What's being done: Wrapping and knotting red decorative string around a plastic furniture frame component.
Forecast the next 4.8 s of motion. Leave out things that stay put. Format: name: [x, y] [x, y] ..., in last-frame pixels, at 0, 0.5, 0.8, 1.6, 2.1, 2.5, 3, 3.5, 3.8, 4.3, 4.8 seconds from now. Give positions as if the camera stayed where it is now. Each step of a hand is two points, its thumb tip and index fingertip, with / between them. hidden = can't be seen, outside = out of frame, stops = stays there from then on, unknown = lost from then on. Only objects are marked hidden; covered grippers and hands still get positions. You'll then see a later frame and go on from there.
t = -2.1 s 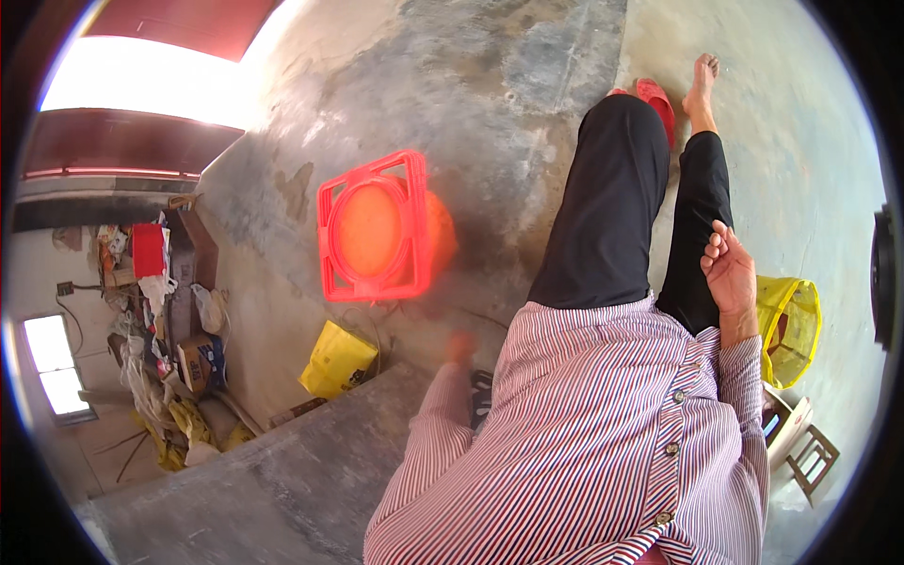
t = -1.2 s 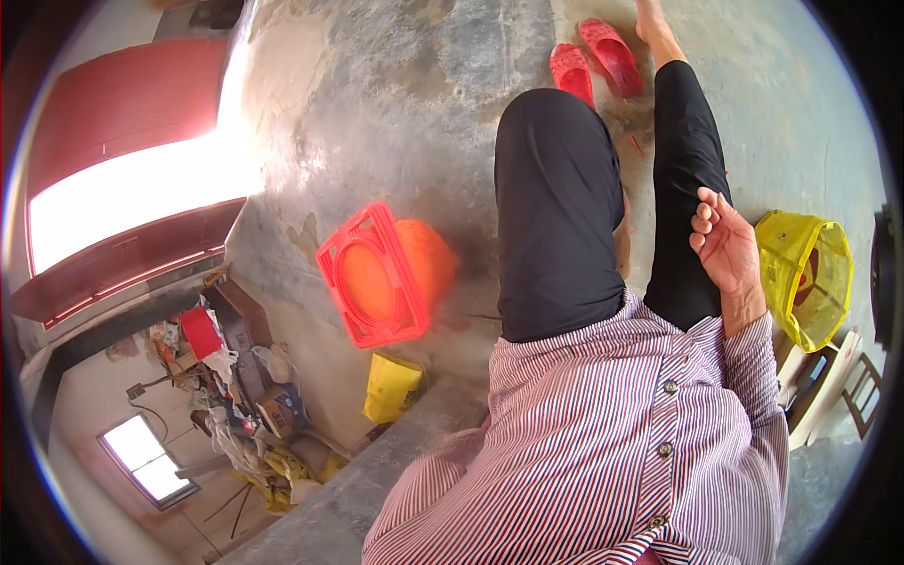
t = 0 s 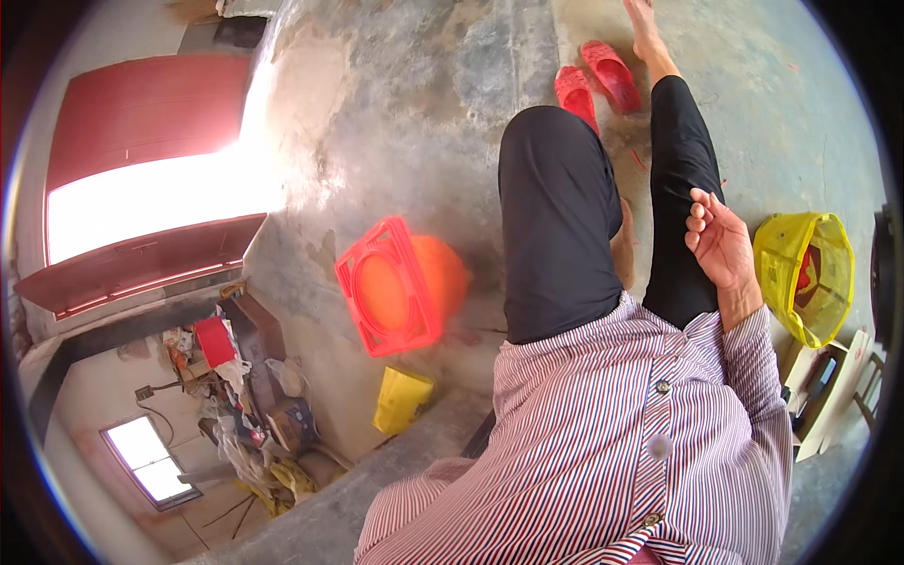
black plastic frame with round opening: [480, 432] [472, 416] [461, 379] [568, 204] [594, 197] [581, 194] [593, 188] [579, 186] [570, 186] [562, 188] [560, 187]
left hand: [481, 417]/[489, 410] [455, 434]/[465, 429] [439, 387]/[438, 402] [588, 278]/[563, 287] [464, 462]/[449, 434] outside outside [611, 246]/[614, 226] [592, 247]/[596, 234] stops
right hand: [714, 194]/[694, 191] [711, 192]/[692, 189] [710, 190]/[691, 187] [734, 188]/[684, 191] [692, 223]/[675, 215] [673, 219]/[655, 211] [675, 213]/[659, 209] [757, 234]/[746, 221] [817, 255]/[811, 251] [787, 276]/[792, 265] [785, 266]/[792, 266]

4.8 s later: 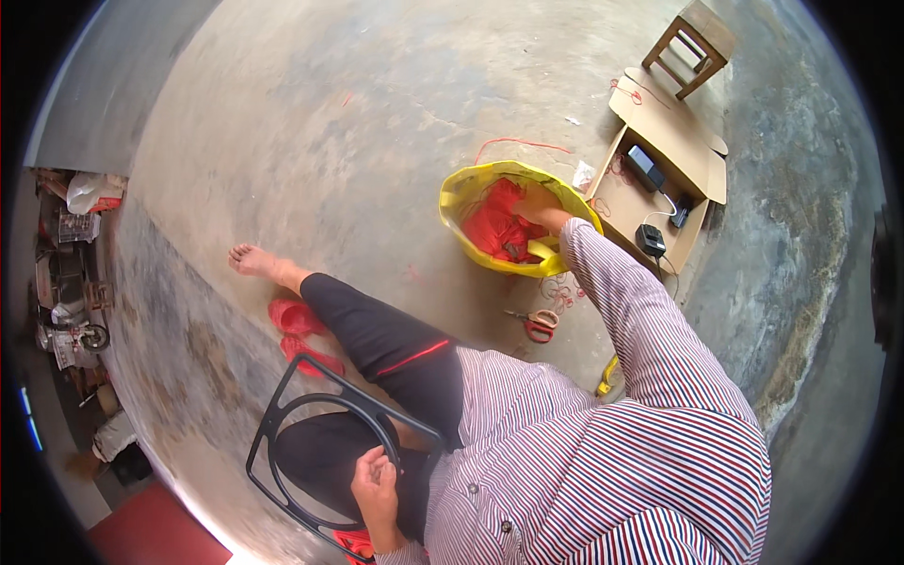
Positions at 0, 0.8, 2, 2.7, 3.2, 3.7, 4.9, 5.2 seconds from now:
bundle of red string: [517, 215] [408, 402] [286, 508] [301, 493] [303, 487] [308, 486] [403, 441] [368, 463]
left hand: [390, 463]/[381, 448] [427, 464]/[348, 425] [288, 502]/[277, 488] [305, 485]/[294, 471] [308, 479]/[296, 466] [312, 479]/[301, 466] [433, 446]/[393, 386] [387, 472]/[364, 443]
right hand: [517, 210]/[522, 195] [426, 415]/[409, 376] [504, 208]/[497, 184] [513, 228]/[521, 212] [534, 193]/[538, 177] [522, 194]/[537, 173] [401, 413]/[404, 426] [431, 305]/[428, 306]

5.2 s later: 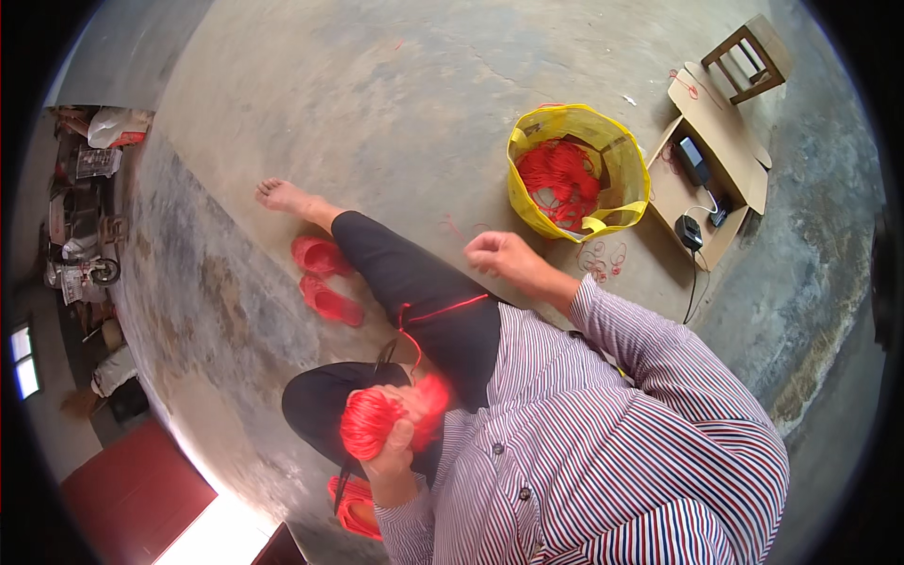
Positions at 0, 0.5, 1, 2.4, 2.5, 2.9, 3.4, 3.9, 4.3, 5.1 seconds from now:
bundle of red string: [391, 415] [426, 437] [436, 428] [432, 428] [433, 425] [419, 417] [401, 426] [404, 419] [420, 406] [434, 410]
left hand: [411, 426]/[388, 393] [447, 431]/[431, 412] [451, 424]/[427, 389] [458, 438]/[432, 422] [455, 435]/[431, 422] [441, 419]/[415, 406] [421, 427]/[393, 416] [422, 423]/[395, 407] [432, 405]/[358, 402] [444, 416]/[418, 405]
right hand: [470, 256]/[465, 258] [489, 249]/[488, 244] [495, 240]/[497, 241] [455, 430]/[444, 420] [454, 424]/[446, 417] [432, 393]/[437, 384] [438, 427]/[439, 423] [455, 439]/[453, 438] [437, 449]/[377, 409] [449, 425]/[441, 398]

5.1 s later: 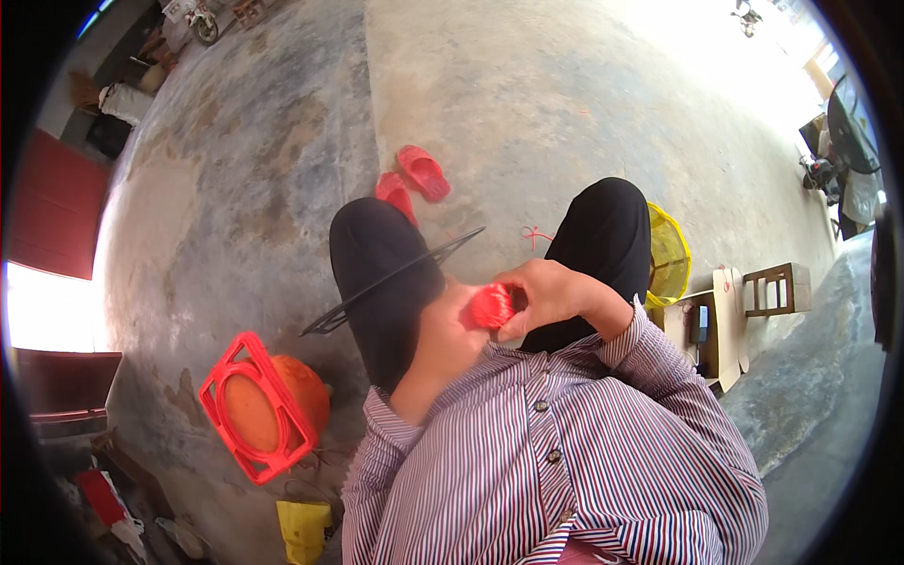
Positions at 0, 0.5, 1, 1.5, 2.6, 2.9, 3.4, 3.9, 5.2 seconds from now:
bundle of red string: [490, 308] [456, 304] [453, 312] [479, 311] [498, 316] [461, 301] [512, 276] [558, 257] [492, 322]
left hand: [487, 323]/[483, 292] [471, 299]/[458, 272] [467, 303]/[455, 276] [489, 317]/[479, 300] [496, 327]/[490, 307] [472, 290]/[466, 281] [502, 292]/[508, 267] [489, 297]/[504, 293] [441, 332]/[433, 330]
right hand: [501, 323]/[501, 304] [495, 353]/[490, 338] [499, 286]/[503, 294] [480, 298]/[486, 291] [492, 285]/[506, 298] [492, 311]/[490, 290] [505, 278]/[508, 234] [575, 254]/[554, 234] [476, 329]/[473, 320]

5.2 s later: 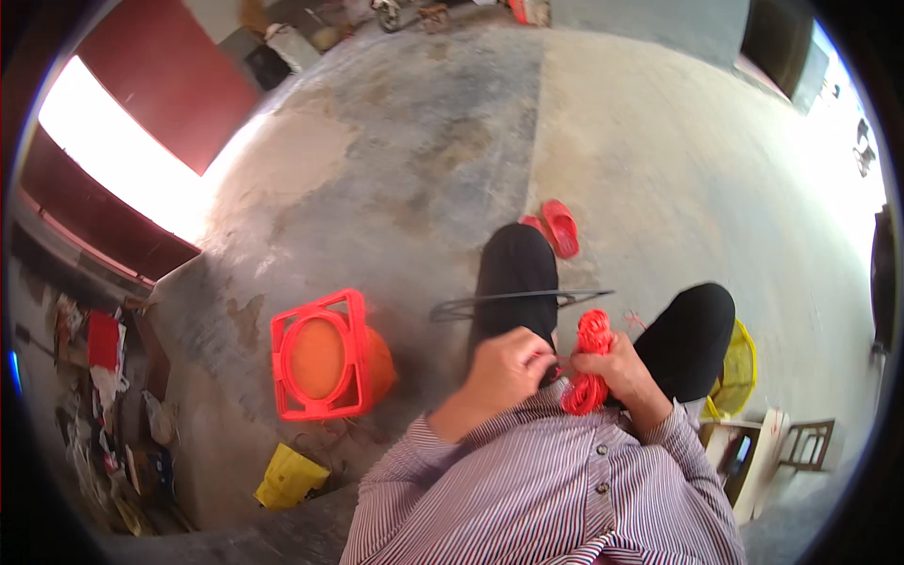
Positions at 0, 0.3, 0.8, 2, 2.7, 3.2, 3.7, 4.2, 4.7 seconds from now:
black plastic frame with round opening: [521, 299] [521, 299] [532, 305] [573, 302] [583, 283] [588, 293] [591, 289] [596, 290] [576, 281]
bundle of red string: [589, 363] [593, 370] [599, 367] [625, 363] [616, 371] [607, 291] [564, 333] [627, 326] [575, 376]
left hand: [546, 355]/[541, 350] [415, 324]/[419, 328] [434, 286]/[448, 287] [499, 321]/[508, 308] [479, 320]/[495, 310] [535, 308]/[541, 291] [548, 302]/[545, 292] [550, 297]/[546, 299] [506, 280]/[500, 276]
right hand: [574, 364]/[574, 356] [581, 368]/[583, 363] [588, 361]/[586, 356] [623, 349]/[618, 348] [612, 360]/[607, 357] [597, 281]/[594, 275] [551, 322]/[549, 307] [617, 319]/[618, 312] [575, 403]/[580, 363]

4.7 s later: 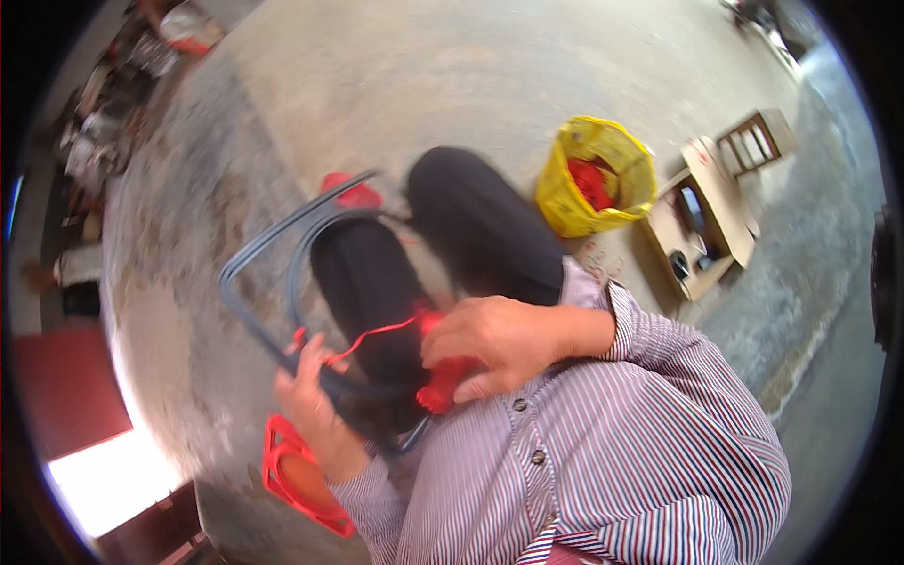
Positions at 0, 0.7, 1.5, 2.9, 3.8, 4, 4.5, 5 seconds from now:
black plastic frame with round opening: [346, 308] [345, 316] [340, 325] [308, 343] stops
red-handled scissors: hidden [554, 291] [563, 218] [405, 347] [398, 395] [387, 387] [383, 389] [365, 334]
left hand: [314, 344]/[313, 337] [284, 390]/[280, 382] [332, 359]/[327, 356] [331, 350]/[308, 340] [308, 402]/[302, 391] [328, 400]/[322, 391] [337, 401]/[336, 401] [392, 404]/[386, 405]
right hand: [466, 389]/[435, 353] [560, 295]/[567, 296] [556, 220]/[553, 222] [423, 359]/[428, 330] [424, 404]/[442, 418] [402, 397]/[435, 407] [414, 398]/[434, 404] [416, 334]/[404, 372]

